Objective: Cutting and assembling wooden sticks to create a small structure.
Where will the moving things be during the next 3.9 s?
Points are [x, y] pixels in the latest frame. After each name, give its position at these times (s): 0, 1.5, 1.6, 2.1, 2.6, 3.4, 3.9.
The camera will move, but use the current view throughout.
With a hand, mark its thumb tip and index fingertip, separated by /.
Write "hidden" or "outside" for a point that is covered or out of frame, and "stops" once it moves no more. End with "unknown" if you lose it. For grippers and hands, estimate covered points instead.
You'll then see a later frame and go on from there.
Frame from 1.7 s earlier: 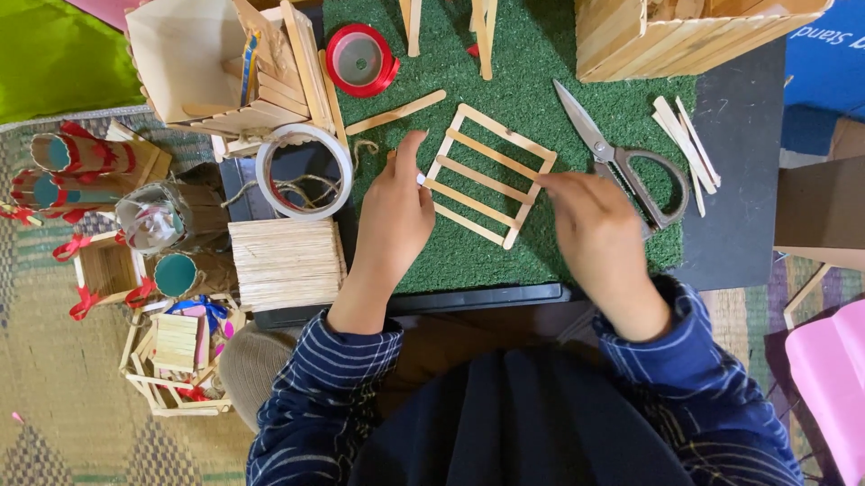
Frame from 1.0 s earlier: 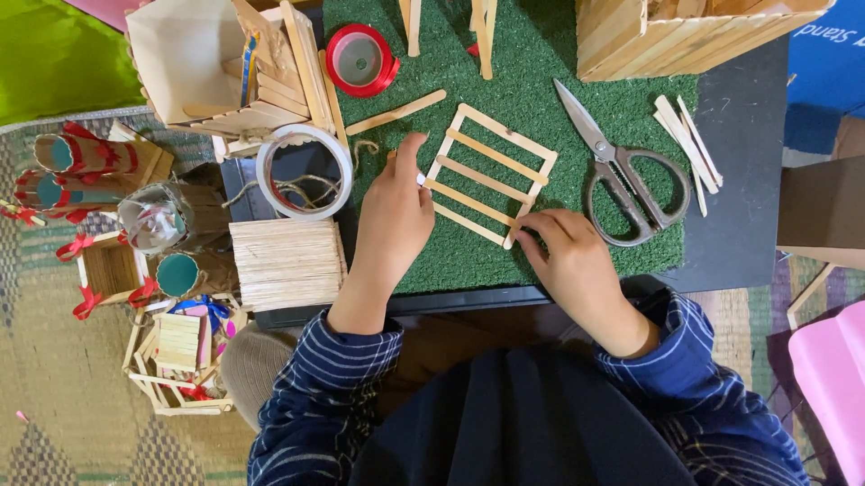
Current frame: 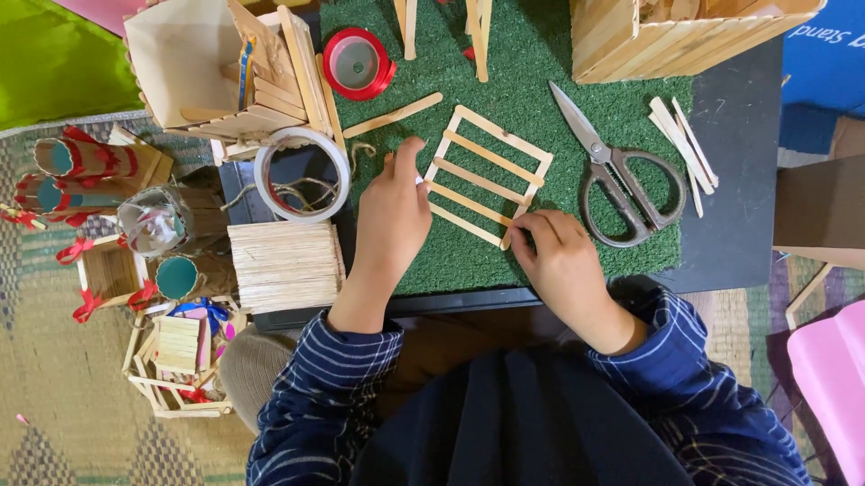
right hand: [513, 227]/[519, 223] [475, 207]/[467, 202] [476, 205]/[467, 200] [474, 205]/[469, 202] [474, 206]/[469, 206] [495, 203]/[482, 200] [519, 229]/[518, 221]

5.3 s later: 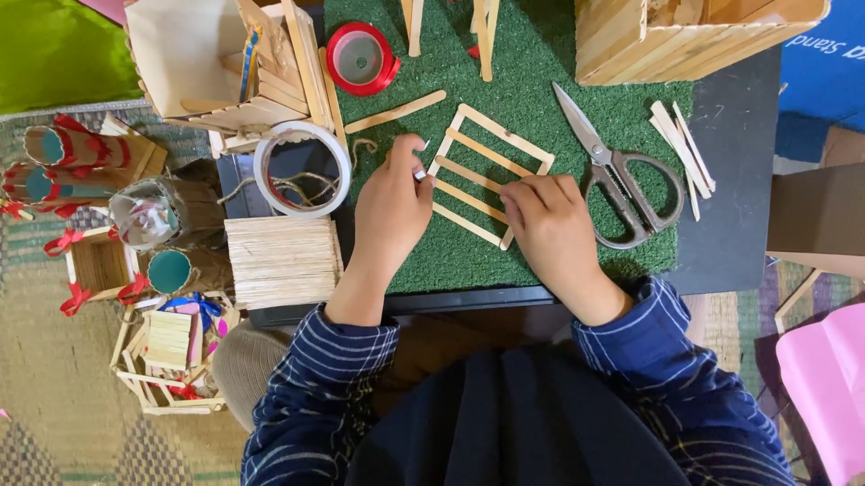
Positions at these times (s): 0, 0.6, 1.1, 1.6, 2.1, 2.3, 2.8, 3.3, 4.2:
square wooden stick frame: [485, 175] [485, 175] [485, 175] [486, 178] [488, 177] [492, 175] [518, 182] [533, 200] [517, 267]
wooden popsicle stick: [482, 181] [483, 181] [481, 180] [484, 181] [488, 177] [491, 179] [521, 179] [534, 200] [506, 274]
small white tape piece: [420, 174] [423, 171] [419, 152] [428, 160] [433, 157] [440, 159] [462, 161] [455, 175] hidden
small white tape piece: [426, 143] [429, 143] [418, 131] [418, 128] [419, 127] [418, 119] [437, 133] [439, 162] [470, 215]
left hand: [425, 180]/[421, 151] [425, 179]/[423, 151] [424, 165]/[413, 136] [426, 168]/[415, 135] [434, 167]/[416, 130] [445, 171]/[422, 124] [462, 203]/[440, 137] [462, 213]/[440, 159] [474, 228]/[476, 204]
right hand: [507, 193]/[506, 188] [503, 193]/[499, 186] [498, 188]/[489, 180] [498, 184]/[486, 179] [507, 187]/[496, 179] [509, 189]/[500, 179] [525, 197]/[525, 183] [540, 215]/[539, 200] [519, 288]/[501, 255]

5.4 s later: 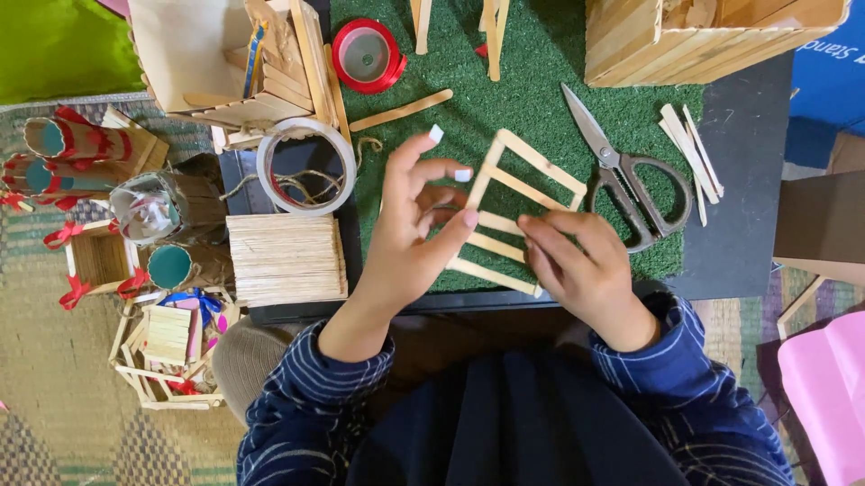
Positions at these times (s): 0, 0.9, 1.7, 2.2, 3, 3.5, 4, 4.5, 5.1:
square wooden stick frame: [516, 213] [515, 196] [490, 185] stops
wooden popsicle stick: [516, 228] [513, 204] [582, 182] [573, 188] [470, 212] [499, 214] [474, 201] [479, 216] [483, 215]
small white tape piece: [462, 174] [454, 160] [430, 153] [446, 152] [479, 150] [515, 162] [548, 173] [496, 200] [499, 196]
small white tape piece: [435, 134] [450, 120] [433, 114] [438, 116] [408, 107] [501, 160] [462, 118] [463, 127] [475, 138]
left hand: [471, 218]/[436, 140] [458, 191]/[446, 122] [431, 174]/[428, 117] [451, 175]/[440, 115] [478, 205]/[409, 115] [493, 218]/[505, 151] [476, 205]/[451, 116] [484, 216]/[454, 124] [483, 216]/[467, 133]
right hand: [532, 236]/[524, 221] [527, 208]/[514, 192] [566, 194]/[570, 180] [562, 191]/[567, 168] [527, 169]/[522, 160] [529, 174]/[534, 176] [551, 172]/[547, 176] [508, 200]/[509, 201] [510, 196]/[515, 198]

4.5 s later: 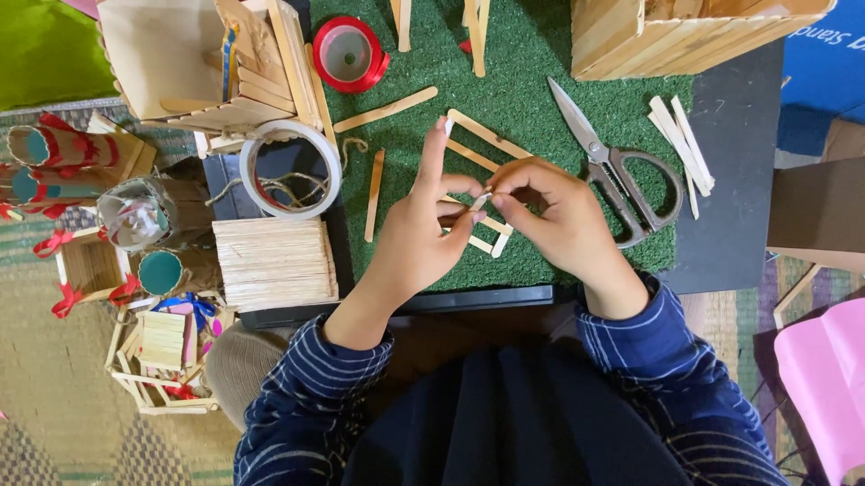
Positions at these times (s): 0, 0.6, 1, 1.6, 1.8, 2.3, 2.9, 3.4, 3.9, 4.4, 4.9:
wooden popsicle stick: [466, 216] [471, 214] [472, 213] [479, 225] [491, 242] [478, 201] [477, 202] [476, 201] [474, 202] [473, 204] [468, 210]
small white tape piece: [484, 198] [487, 195] [489, 190] [497, 210] [509, 234] [493, 185] stops
small white tape piece: [447, 126] [460, 136] [437, 118] [452, 123] [481, 138] [452, 122] [463, 129] [461, 128] [468, 127] [465, 122] [463, 122]
left hand: [472, 215]/[437, 122] [471, 215]/[451, 132] [478, 212]/[430, 118] [489, 232]/[448, 129] [498, 247]/[469, 137] [484, 209]/[447, 121] [489, 206]/[461, 124] stops
right hand: [496, 198]/[496, 200] [498, 194]/[504, 196] [503, 175]/[506, 163] [506, 203]/[491, 201] [509, 223]/[500, 221] [506, 176]/[498, 170] [504, 172]/[496, 171] [518, 172]/[509, 160] [502, 171]/[494, 177] [505, 175]/[499, 180] [504, 181]/[501, 182]

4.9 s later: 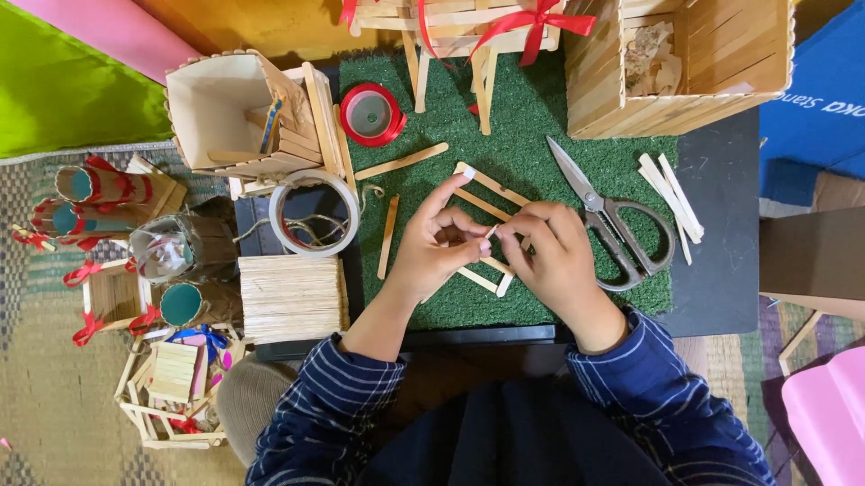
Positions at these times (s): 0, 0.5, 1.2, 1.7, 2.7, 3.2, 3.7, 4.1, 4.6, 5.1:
wooden popsicle stick: [473, 251] [465, 261] [479, 259] [463, 269] [471, 260] [481, 256] [487, 257] [490, 260] [483, 267] [473, 271]
small white tape piece: [492, 231] [491, 232] [499, 244] [495, 238] [492, 240] [497, 245] stops
small white tape piece: [469, 173] [469, 175] [484, 189] [473, 189] [474, 196] [477, 202] [480, 216] [484, 226] [482, 217] [480, 213]
left hand: [488, 246]/[468, 177] [488, 250]/[470, 180] [491, 260]/[484, 193] [485, 256]/[477, 193] [486, 258]/[475, 199] [490, 265]/[477, 204] [492, 265]/[482, 210] [493, 269]/[487, 221] [491, 266]/[483, 213] [491, 263]/[483, 212]
right hand: [506, 226]/[503, 227] [505, 232]/[504, 219] [510, 233]/[506, 233] [507, 232]/[497, 223] [499, 244]/[497, 236] [502, 242]/[505, 238] [508, 248]/[509, 244] [503, 255]/[497, 251] [507, 251]/[493, 251] [506, 251]/[488, 246]

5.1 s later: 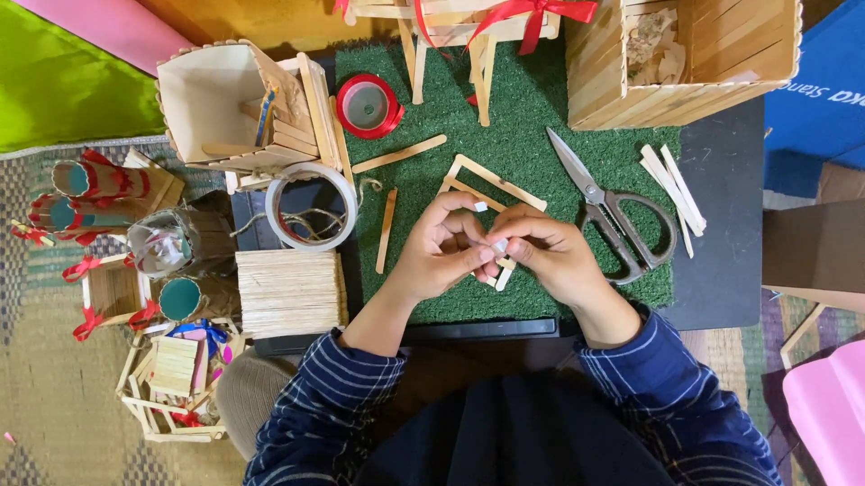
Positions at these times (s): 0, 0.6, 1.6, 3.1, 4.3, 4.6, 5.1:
wooden popsicle stick: [473, 265] [462, 270] [446, 212] [446, 211] [453, 209] stops
small white tape piece: [480, 205] [483, 197] [440, 160] [443, 158] [454, 158] stops
left hand: [492, 256]/[483, 204] [487, 246]/[482, 199] [470, 216]/[442, 164] [468, 216]/[444, 161] stops
right hand: [507, 244]/[489, 239] [502, 235]/[490, 226] [492, 238]/[485, 233] [492, 244]/[484, 229] [490, 235]/[486, 236] stops

